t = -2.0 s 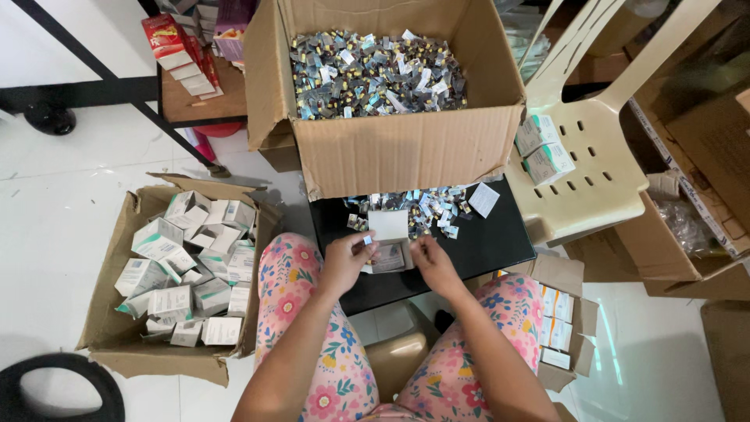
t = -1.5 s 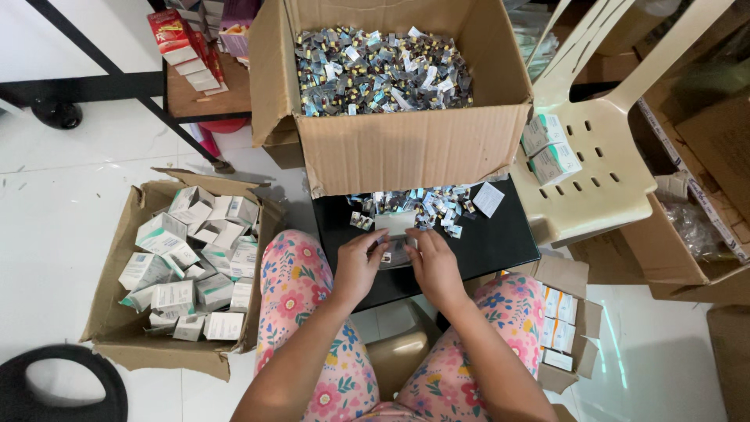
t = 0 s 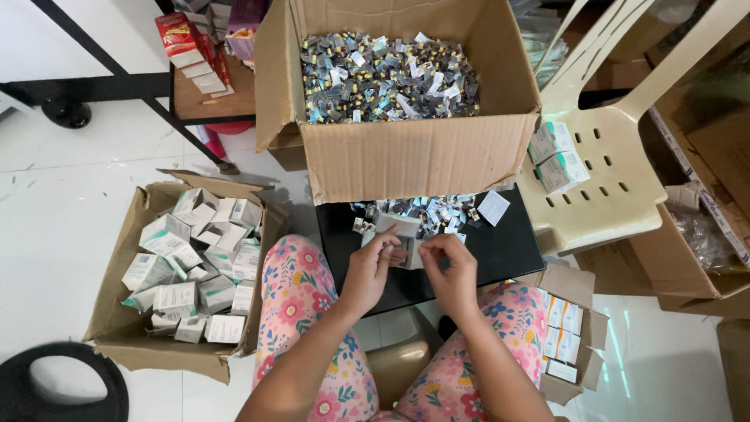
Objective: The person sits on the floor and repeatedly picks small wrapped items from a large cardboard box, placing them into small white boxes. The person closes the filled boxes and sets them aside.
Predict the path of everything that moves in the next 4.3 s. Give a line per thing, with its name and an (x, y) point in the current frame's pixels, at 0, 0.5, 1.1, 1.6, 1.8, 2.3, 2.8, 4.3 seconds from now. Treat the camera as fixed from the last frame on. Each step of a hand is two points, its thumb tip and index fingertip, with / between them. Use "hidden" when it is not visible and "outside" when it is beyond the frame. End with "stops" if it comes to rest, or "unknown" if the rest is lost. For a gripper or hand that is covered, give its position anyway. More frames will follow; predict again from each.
small open white box: (400, 245) (388, 243) (385, 263) (402, 269) stops
small foil blister piece: hidden hidden (457, 236) (450, 230) (454, 228) (429, 261) (403, 270) hidden
small foil blister piece: hidden hidden hidden (366, 226) (368, 228) (364, 219) (386, 268) hidden
left hand: (393, 247)/(397, 242) (388, 248)/(393, 237) (390, 266)/(389, 253) (364, 242)/(367, 212) (360, 236)/(367, 226) (366, 221)/(363, 210) (397, 277)/(388, 255) (368, 235)/(366, 230)
right hand: (423, 251)/(428, 247) (418, 257)/(414, 243) (449, 237)/(452, 233) (450, 231)/(453, 224) (455, 231)/(457, 223) (440, 268)/(439, 260) (411, 281)/(415, 262) (445, 252)/(448, 247)

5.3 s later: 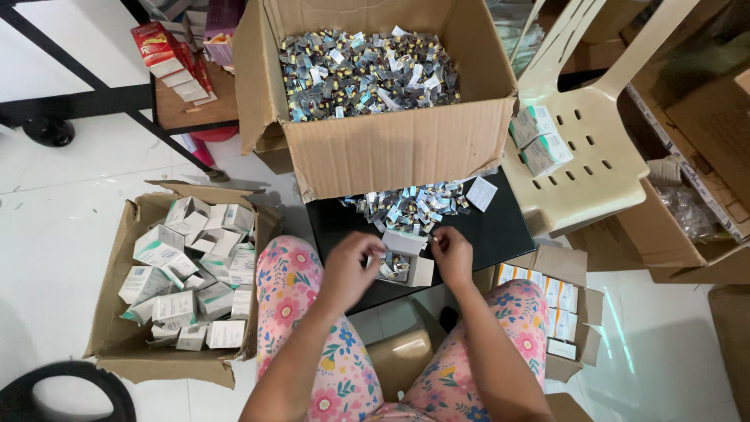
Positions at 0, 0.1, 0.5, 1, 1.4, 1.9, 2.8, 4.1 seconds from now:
small foil blister piece: (435, 239) (445, 236) (427, 253) hidden hidden hidden hidden hidden
small foil blister piece: hidden hidden hidden (428, 241) (448, 231) (429, 248) hidden hidden
left hand: (378, 255)/(378, 248) (393, 267)/(393, 262) (374, 233)/(370, 227) (376, 244)/(379, 230) (384, 233)/(380, 220) (391, 254)/(388, 246) (377, 233)/(378, 232) (375, 231)/(373, 226)
right hand: (434, 241)/(437, 234) (443, 236)/(445, 230) (425, 264)/(434, 250) (427, 249)/(428, 241) (450, 231)/(454, 227) (437, 248)/(437, 244) (445, 234)/(445, 229) (442, 234)/(441, 219)

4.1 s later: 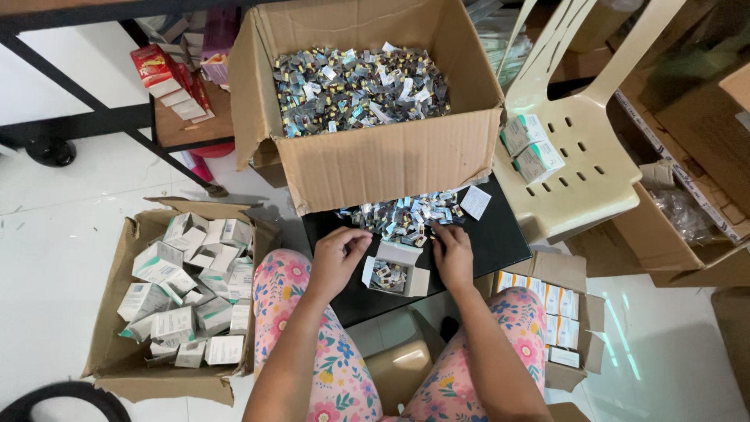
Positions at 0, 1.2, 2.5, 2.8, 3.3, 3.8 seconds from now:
left hand: (369, 240)/(368, 236) (346, 218)/(338, 214) (393, 273)/(391, 267) (398, 274)/(398, 262) (370, 243)/(373, 220) (360, 224)/(357, 217)
right hand: (437, 243)/(435, 228) (443, 243)/(444, 238) (411, 266)/(415, 259) (422, 265)/(424, 258) (425, 239)/(426, 227) (443, 230)/(444, 226)

